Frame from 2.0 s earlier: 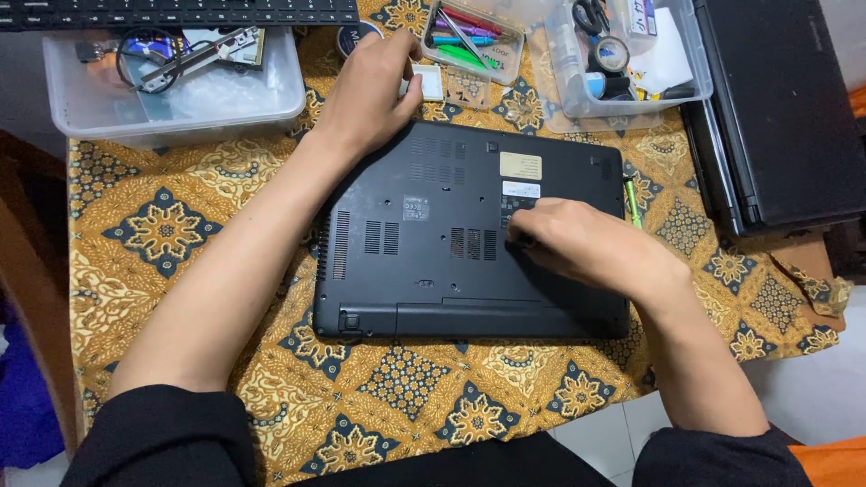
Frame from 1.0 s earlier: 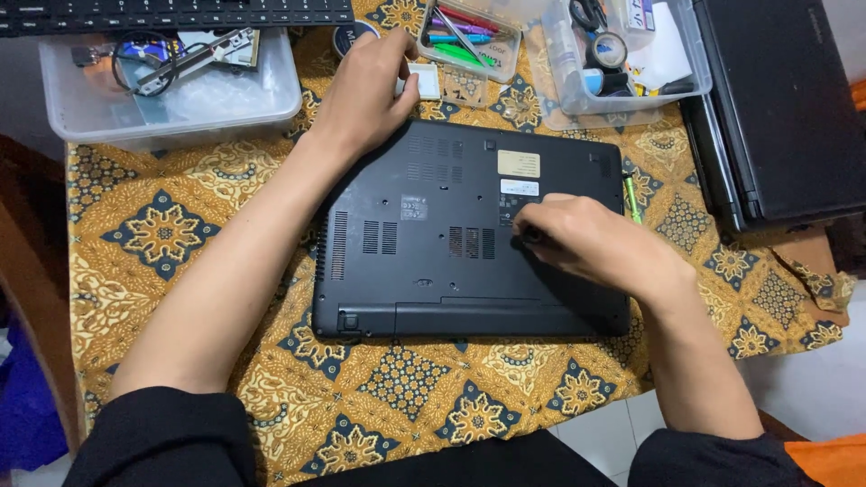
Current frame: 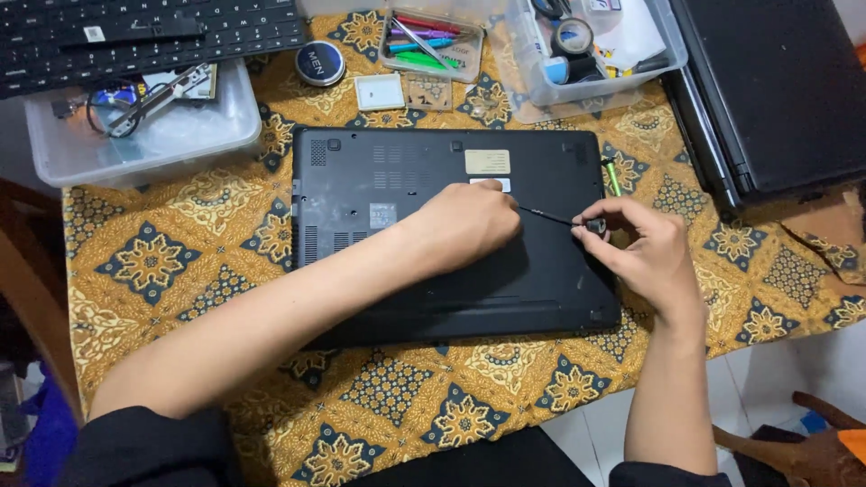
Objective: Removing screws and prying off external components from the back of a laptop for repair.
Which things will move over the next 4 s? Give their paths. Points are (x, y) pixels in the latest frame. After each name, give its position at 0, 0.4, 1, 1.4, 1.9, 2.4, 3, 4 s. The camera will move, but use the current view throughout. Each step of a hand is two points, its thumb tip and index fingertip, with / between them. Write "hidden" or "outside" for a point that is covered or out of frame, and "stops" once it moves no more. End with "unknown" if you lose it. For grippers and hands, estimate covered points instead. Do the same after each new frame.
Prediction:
stubby black and silver screwdriver handle: (593, 225) (596, 230) (602, 230) (601, 231) (609, 219) (597, 210) (384, 83) (387, 92)
thin black screwdriver shaft: (545, 215) (550, 217) (550, 217) (551, 224) (539, 205) (537, 201) hidden (537, 200)
left hand: (497, 233)/(497, 228) (500, 232)/(497, 235) (497, 240)/(492, 232) (495, 223)/(493, 219) (491, 248)/(498, 233) (496, 254)/(503, 237) (496, 246)/(492, 244) (480, 256)/(485, 228)
right hand: (585, 232)/(583, 216) (583, 237)/(585, 222) (587, 237)/(592, 222) (585, 237)/(595, 223) (593, 224)/(609, 206) (575, 217)/(589, 197) (376, 91)/(373, 79) (570, 204)/(574, 184)

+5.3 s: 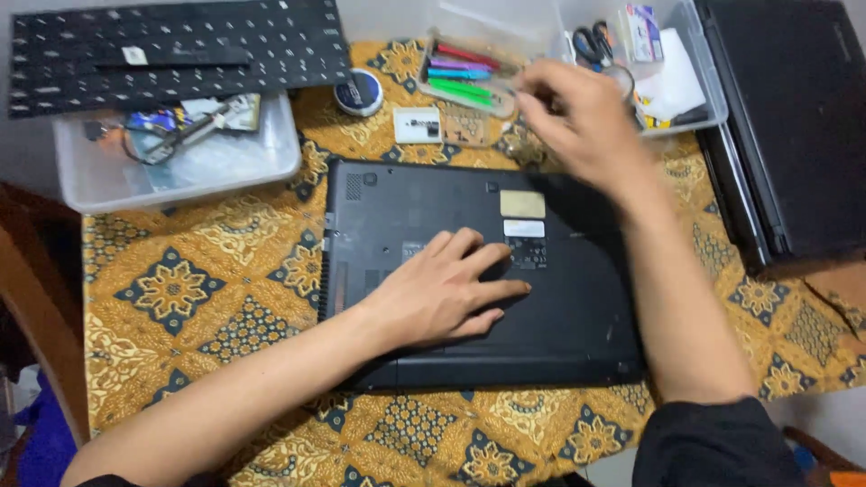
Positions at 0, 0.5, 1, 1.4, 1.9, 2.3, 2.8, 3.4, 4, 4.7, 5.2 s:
metal tweezers: hidden (571, 295) (564, 291) (566, 295) (572, 281) (571, 280) (570, 287) (542, 293) (537, 293) (554, 310) (542, 297)
right hand: (520, 98)/(517, 96) (578, 305)/(576, 296) (567, 300)/(570, 290) (566, 307)/(562, 297) (574, 291)/(559, 282) (574, 290)/(559, 282) (572, 297)/(561, 287) (557, 304)/(566, 306) (546, 302)/(554, 318) (554, 310)/(555, 312) (550, 308)/(549, 307)

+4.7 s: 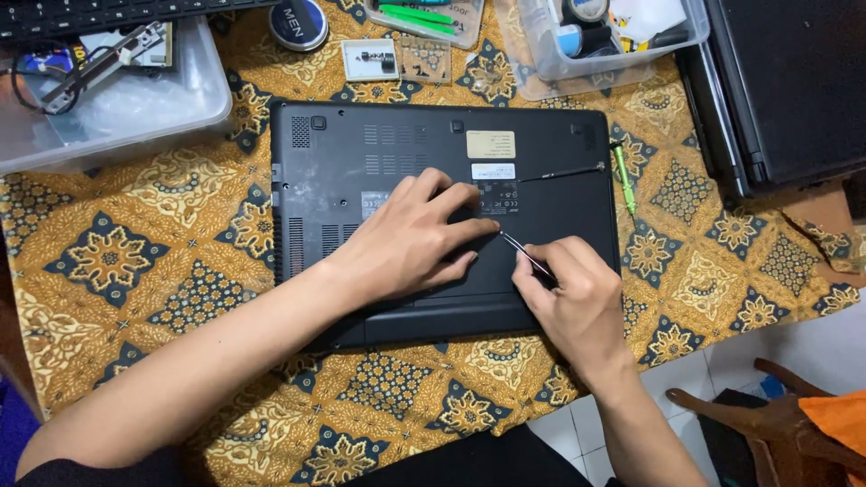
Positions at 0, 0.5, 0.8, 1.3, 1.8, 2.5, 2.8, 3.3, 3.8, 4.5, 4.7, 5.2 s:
metal tweezers: (528, 254) (515, 242) (513, 239) (530, 249) (537, 247) (523, 239) (528, 235) (546, 241) (517, 235) (541, 226) stops
right hand: (527, 254)/(528, 256) (522, 251)/(522, 251) (519, 245)/(523, 248) (517, 242)/(517, 246) (520, 242)/(518, 248) (522, 241)/(517, 241) (521, 233)/(514, 237) (535, 244)/(528, 231) (519, 242)/(518, 242) (517, 232)/(514, 233) stops

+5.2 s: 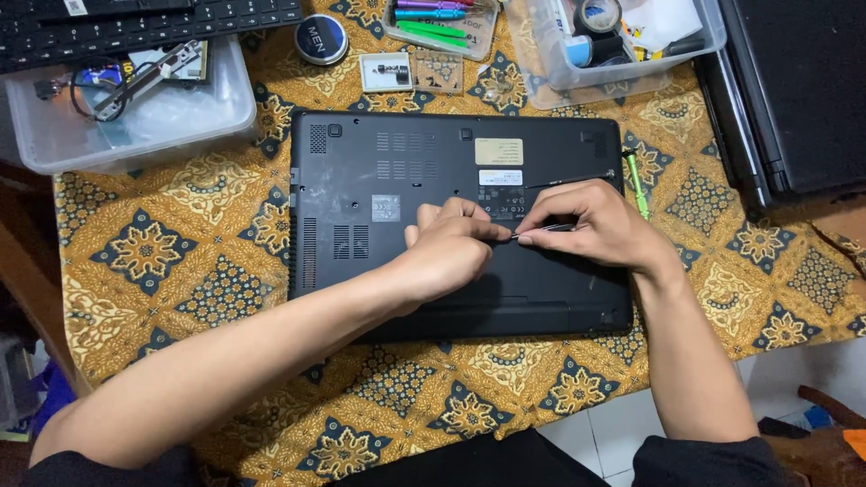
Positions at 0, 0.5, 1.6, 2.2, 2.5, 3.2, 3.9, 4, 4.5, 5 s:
thin black screwdriver shaft: (572, 180) (572, 180) (572, 180) (572, 180) (572, 180) (589, 177) (491, 226) (491, 229) stops
metal tweezers: (548, 230) (552, 236) (543, 239) (547, 240) (541, 241) (546, 244) (528, 240) stops
left hand: (472, 269)/(506, 238) (462, 259)/(494, 227) (457, 264)/(507, 241) (449, 276)/(513, 240) (462, 238)/(493, 214) (561, 169)/(571, 156) (466, 221)/(475, 216) (468, 225)/(477, 224) (475, 236)/(490, 241) (473, 234)/(480, 236)

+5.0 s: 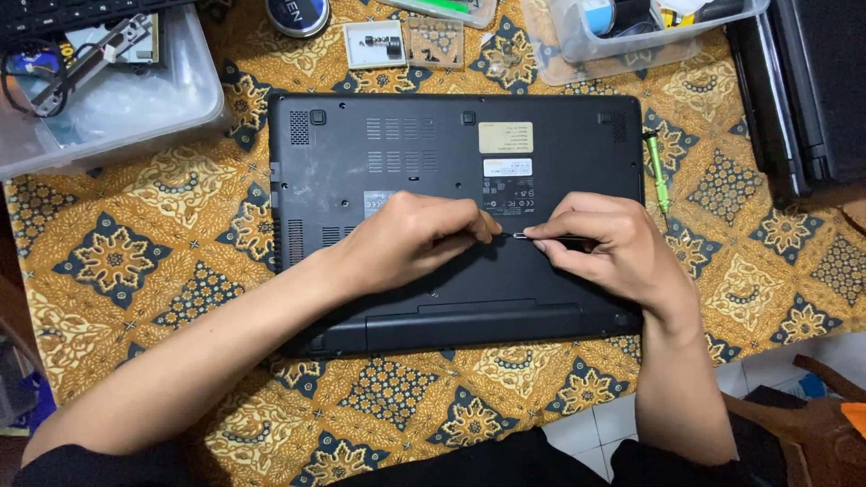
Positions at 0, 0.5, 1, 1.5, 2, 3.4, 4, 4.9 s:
thin black screwdriver shaft: (503, 234) (500, 232) (500, 233) (496, 231) (488, 230) (484, 231) (466, 202) (464, 199)
metal tweezers: (537, 237) (538, 237) (545, 241) (520, 239) (513, 238) (516, 239) (528, 241) (497, 243)
left hand: (476, 236)/(484, 239) (471, 227)/(484, 230) (465, 224)/(477, 224) (464, 220)/(479, 220) (469, 222)/(474, 225) (465, 219)/(475, 219) (445, 192)/(454, 183) (442, 192)/(453, 183)
right hand: (539, 240)/(529, 240) (543, 236)/(528, 234) (543, 240)/(531, 238) (535, 247)/(529, 245) (541, 242)/(559, 254) (537, 258)/(523, 242) (515, 245)/(513, 237) (530, 253)/(535, 239)

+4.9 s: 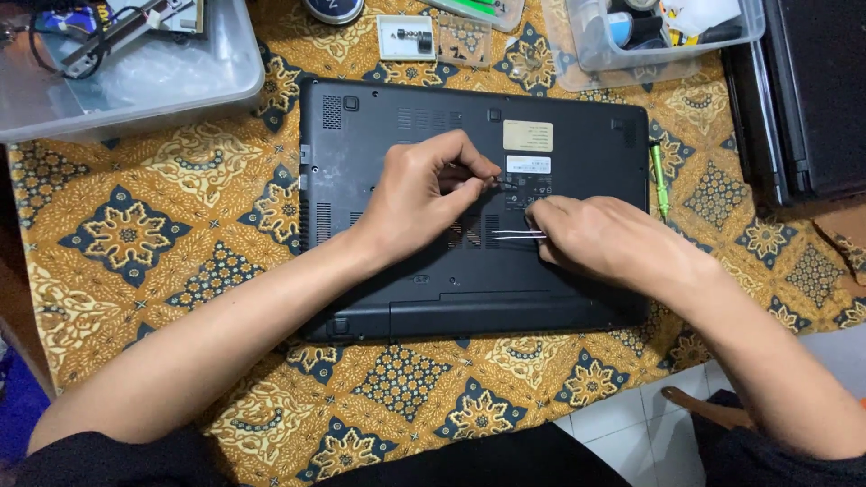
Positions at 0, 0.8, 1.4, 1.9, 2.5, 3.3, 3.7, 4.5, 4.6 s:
thin black screwdriver shaft: (503, 185) (501, 168) hidden hidden hidden hidden hidden hidden hidden
metal tweezers: (518, 234) (590, 180) (611, 182) (594, 157) (606, 158) stops
green precision screwdriver: (659, 180) (659, 180) (659, 180) (660, 174) (662, 167) (578, 184) (583, 181) (588, 186) (591, 188)
left hand: (475, 180)/(489, 171) (476, 165)/(482, 154) outside outside (426, 119)/(435, 112) (372, 242)/(377, 218) stops
right hand: (546, 245)/(551, 232) (579, 190)/(585, 171) (598, 183)/(601, 165) (599, 167)/(600, 151) (663, 190)/(668, 172) (570, 191)/(611, 133) (578, 188)/(625, 131) (581, 192)/(633, 136) (583, 195)/(637, 142)

